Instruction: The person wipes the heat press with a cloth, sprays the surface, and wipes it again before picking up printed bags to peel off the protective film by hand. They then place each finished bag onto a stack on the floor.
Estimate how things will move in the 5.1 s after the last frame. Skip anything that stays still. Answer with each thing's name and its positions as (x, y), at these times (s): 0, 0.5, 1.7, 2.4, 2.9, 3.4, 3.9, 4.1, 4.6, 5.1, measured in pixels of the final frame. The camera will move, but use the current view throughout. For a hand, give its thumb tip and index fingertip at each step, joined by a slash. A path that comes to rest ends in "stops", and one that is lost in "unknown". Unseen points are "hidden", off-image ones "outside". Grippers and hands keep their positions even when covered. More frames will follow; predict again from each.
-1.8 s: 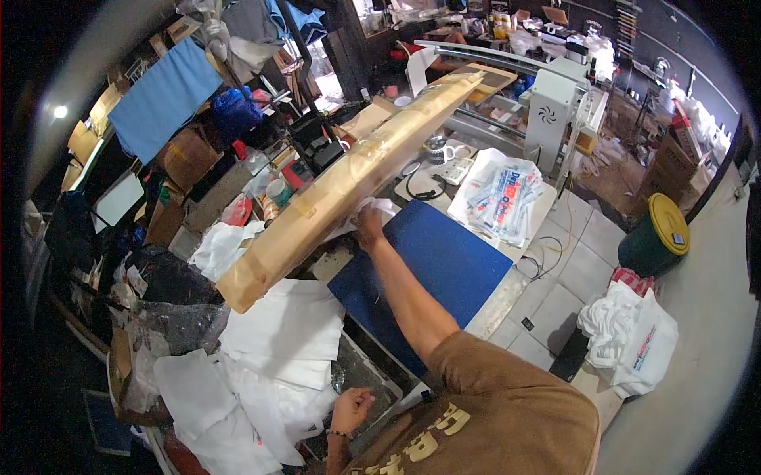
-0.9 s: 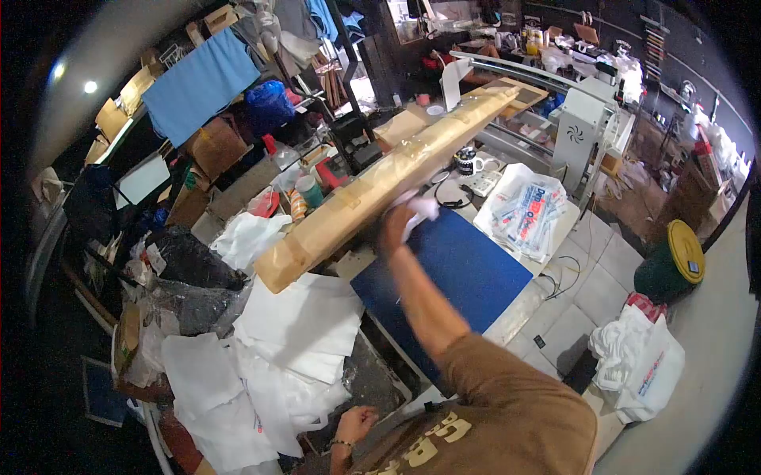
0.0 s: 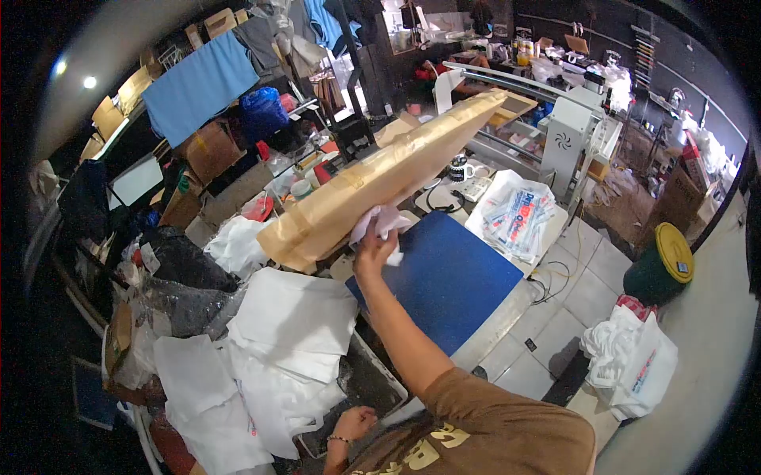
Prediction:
crumpled white cloth: (382, 224) (381, 224) (323, 269) (540, 273) (526, 302) (647, 364) (680, 412) (678, 402) (647, 315) (611, 390)
blue heat press mat: (440, 283) (440, 283) (440, 283) (440, 283) (437, 294) (592, 422) (616, 384) (629, 377) (621, 332) (597, 372)
left hand: (375, 415)/(372, 411) (376, 418)/(373, 411) (372, 428)/(367, 422) (406, 360)/(400, 356) (415, 353)/(404, 354) (459, 366)/(464, 362) (529, 380)/(539, 375) (470, 257)/(444, 253) (576, 392)/(588, 352) (552, 366)/(546, 355)
right hand: (370, 215)/(377, 209) (378, 211)/(385, 207) (333, 241)/(327, 239) (527, 258)/(536, 252) (516, 279)/(521, 271) (653, 350)/(657, 337) (698, 382)/(698, 364) (695, 376)/(692, 354) (657, 301)/(657, 304) (608, 388)/(606, 388)

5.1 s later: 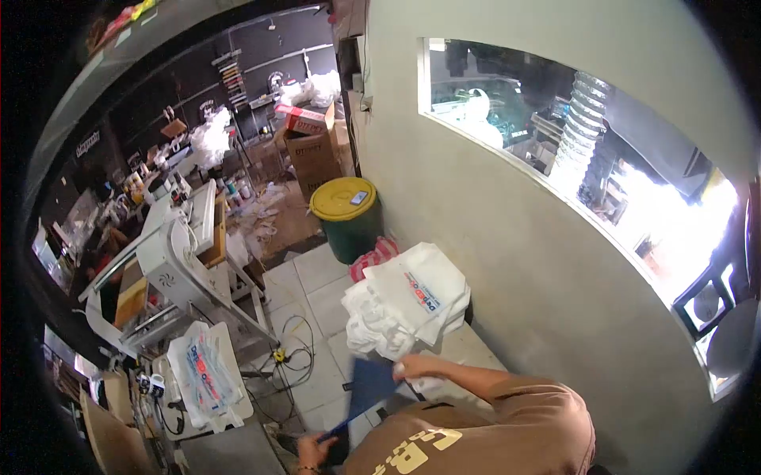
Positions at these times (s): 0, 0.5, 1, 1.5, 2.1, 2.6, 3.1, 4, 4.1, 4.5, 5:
crumpled white cloth: (400, 372) (342, 311) (374, 348) (168, 370) (257, 404) (247, 417) (225, 426) (213, 430) (225, 425) (241, 419) (282, 472)
blue heat press mat: (366, 389) (260, 268) (339, 407) outside outside outside outside outside outside outside outside
left hand: (334, 435)/(324, 432) (229, 346)/(223, 337) (328, 431)/(318, 432) unknown
right hand: (393, 378)/(394, 375) (330, 294)/(322, 286) (350, 329)/(347, 333) (128, 356)/(121, 357) (255, 414)/(255, 404) (230, 426)/(224, 421) (217, 432)/(208, 428) (205, 436)/(205, 430) (219, 433)/(219, 429) (236, 429)/(239, 422) (255, 459)/(266, 474)

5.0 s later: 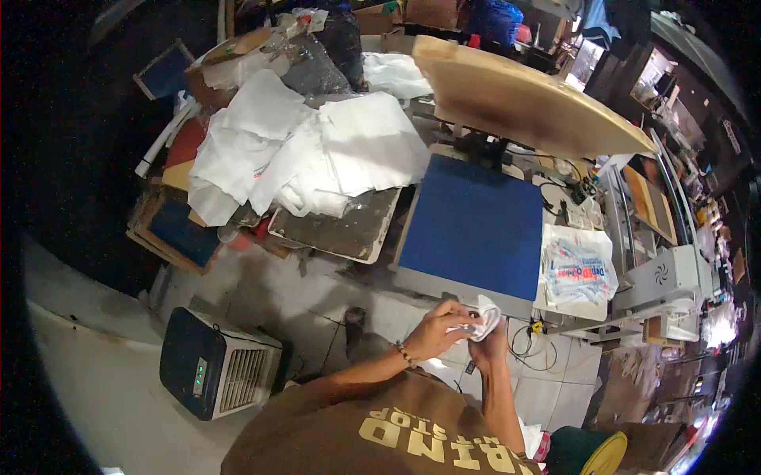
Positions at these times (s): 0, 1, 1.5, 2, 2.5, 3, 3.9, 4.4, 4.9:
crumpled white cloth: (482, 318) (343, 225) (351, 230) (356, 215) (356, 215) (356, 215) (356, 215) (356, 215) hidden
white printed bag: (285, 166) (285, 166) (285, 166) (285, 166) (285, 166) (278, 157) (267, 141) (328, 119) (349, 177)
white printed bag: (264, 109) (264, 109) (264, 109) (264, 109) (277, 93) (288, 157) (411, 148) (395, 150) hidden
clear protective film: hidden hidden hidden hidden hidden hidden hidden (299, 92) (333, 160)
left hand: (466, 336)/(474, 316) (336, 220)/(336, 213) (342, 233)/(347, 226) (282, 154)/(277, 148) (281, 87)/(276, 81) (302, 178)/(302, 169) (228, 139)/(233, 132) (265, 140)/(275, 133) (307, 147)/(309, 137)
right hand: (511, 306)/(489, 300) (350, 254)/(352, 255) (361, 279)/(374, 266) (355, 213)/(368, 215) (338, 205)/(362, 186) (345, 143)/(343, 158) (382, 160)/(398, 144) (390, 138)/(376, 149) (348, 198)/(371, 187)

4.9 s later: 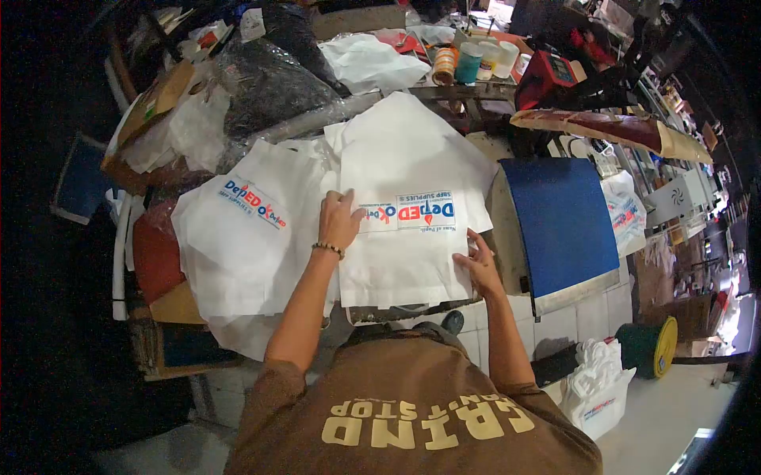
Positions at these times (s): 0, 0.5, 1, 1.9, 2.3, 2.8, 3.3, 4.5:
white printed bag: (404, 214) (407, 220) (403, 223) (407, 225) (406, 229) (407, 231) (408, 231) (418, 220)
clear protective film: (407, 214) (408, 219) (405, 220) (416, 225) (420, 229) (414, 224) (398, 212) hidden
left hand: (359, 208)/(353, 193) (363, 207)/(361, 204) (373, 230)/(373, 225) (443, 247)/(442, 239) (437, 230)/(430, 231) (419, 211)/(417, 212) (396, 187)/(395, 188) (273, 159)/(265, 161)
right hand: (454, 254)/(465, 228) (455, 261)/(469, 235) (455, 265)/(468, 240) (449, 261)/(457, 237) (450, 260)/(459, 237) (450, 263)/(461, 238) (450, 265)/(459, 242) (467, 272)/(476, 246)

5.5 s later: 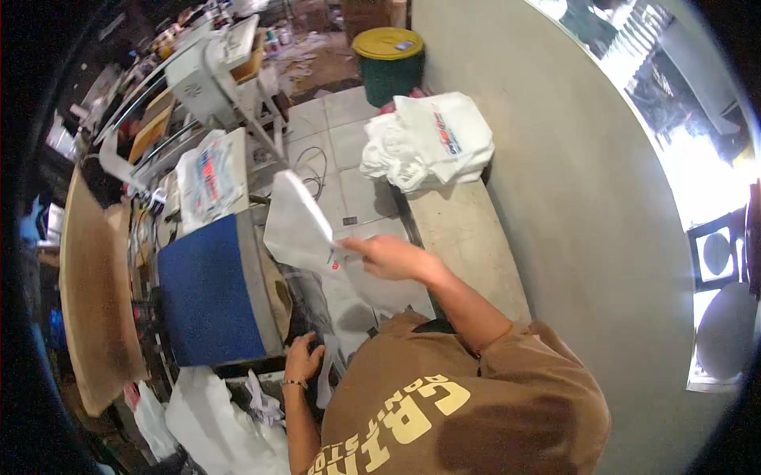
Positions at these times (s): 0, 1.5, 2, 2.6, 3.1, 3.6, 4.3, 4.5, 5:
white printed bag: (315, 243) (440, 118) (438, 147) (431, 153) (428, 133) (423, 141) stops
stack of white printed bags: (429, 141) (429, 141) (429, 141) (429, 141) (428, 123) (429, 140) stops
left hand: (319, 346)/(312, 331) (431, 95)/(424, 90) (446, 135)/(438, 117) (433, 130)/(416, 122) (436, 111)/(422, 105) (424, 118)/(415, 111) (422, 123)/(412, 116) (418, 125)/(410, 123) (411, 125)/(405, 126)
right hand: (369, 259)/(343, 238) (451, 146)/(444, 154) (456, 166)/(453, 175) (446, 174)/(445, 183) (446, 162)/(444, 169) (448, 166)/(452, 181) (458, 166)/(446, 171) (449, 160)/(444, 166) (443, 146)/(439, 156)

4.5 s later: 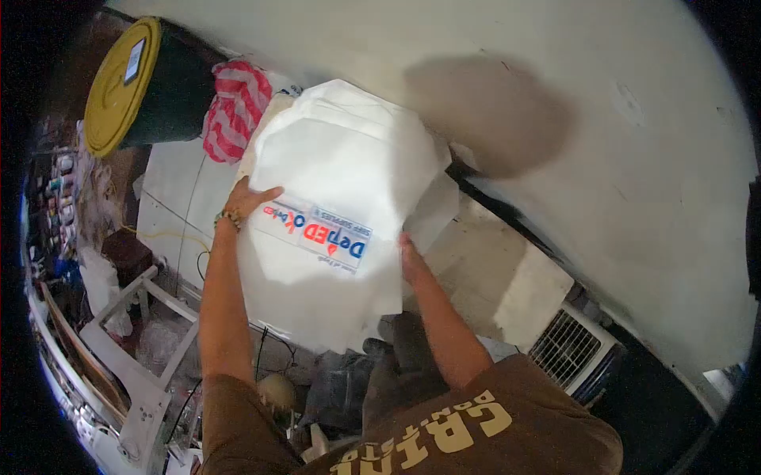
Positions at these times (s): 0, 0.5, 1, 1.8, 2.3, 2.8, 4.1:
white printed bag: (321, 226) (310, 220) (370, 234) (336, 209) (307, 220) stops
stack of white printed bags: (331, 220) (321, 209) (370, 228) (332, 207) (304, 218) stops
left hand: (278, 189)/(257, 175) (267, 194)/(257, 186) (345, 197)/(300, 168) (298, 179)/(256, 155) (323, 220)/(296, 184) (322, 214)/(306, 184) (347, 407)/(338, 397)
right hand: (389, 224)/(380, 218) (362, 219)/(360, 211) (424, 245)/(425, 244) (390, 221)/(404, 210) (616, 3)/(619, 2) unknown

